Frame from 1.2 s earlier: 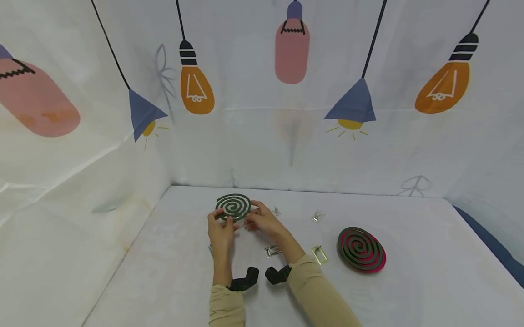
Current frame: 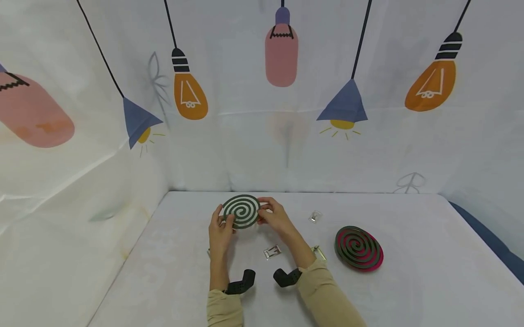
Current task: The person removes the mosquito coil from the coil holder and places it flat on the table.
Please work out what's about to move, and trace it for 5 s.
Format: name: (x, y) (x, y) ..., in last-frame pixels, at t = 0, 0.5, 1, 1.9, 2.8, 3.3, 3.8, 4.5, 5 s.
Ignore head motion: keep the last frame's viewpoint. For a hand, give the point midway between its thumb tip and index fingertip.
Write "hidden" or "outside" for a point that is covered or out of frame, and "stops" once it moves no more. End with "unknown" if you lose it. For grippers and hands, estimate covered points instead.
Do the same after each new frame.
green spiral mosquito coil: (241, 212) (244, 212) (249, 214) (258, 215) (266, 217) (274, 218) (278, 218) (285, 219) (285, 219)
left hand: (225, 212) (228, 212) (233, 211) (242, 215) (251, 215) (258, 214) (263, 214) (269, 214) (269, 214)
right hand: (258, 208) (261, 208) (267, 209) (275, 211) (284, 213) (292, 215) (297, 215) (303, 215) (303, 216)

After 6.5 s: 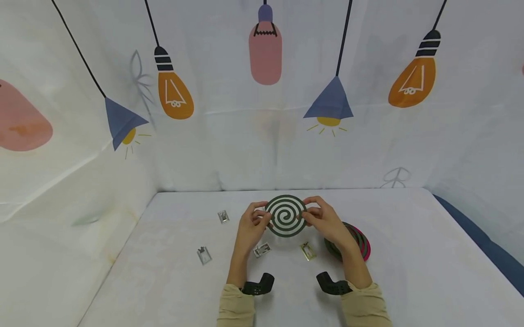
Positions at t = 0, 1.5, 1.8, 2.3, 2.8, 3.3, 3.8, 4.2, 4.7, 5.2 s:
green spiral mosquito coil: (286, 216) (300, 216) (303, 216) (307, 218) (311, 218) (315, 220) (319, 221) (323, 222) (329, 225) (333, 227)
left hand: (270, 210) (283, 214) (286, 215) (290, 216) (294, 219) (298, 220) (302, 222) (306, 224) (312, 228) (315, 230)
right hand: (304, 210) (318, 209) (321, 209) (325, 209) (329, 209) (333, 210) (337, 211) (341, 213) (346, 214) (350, 216)

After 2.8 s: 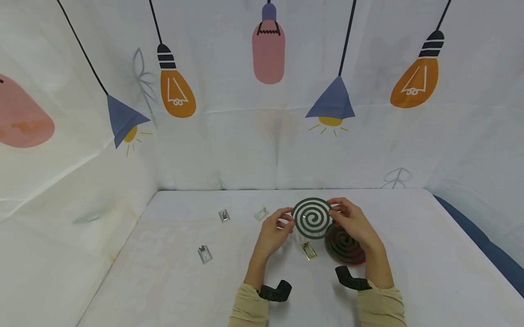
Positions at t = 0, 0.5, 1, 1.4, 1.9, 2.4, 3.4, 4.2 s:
green spiral mosquito coil: (312, 218) (316, 220) (320, 221) (325, 222) (330, 224) (334, 227) (343, 234) (345, 238)
left hand: (295, 218) (299, 220) (303, 221) (307, 224) (313, 227) (317, 229) (325, 239) (329, 243)
right hand: (330, 209) (335, 209) (338, 211) (342, 213) (347, 214) (351, 216) (356, 222) (359, 229)

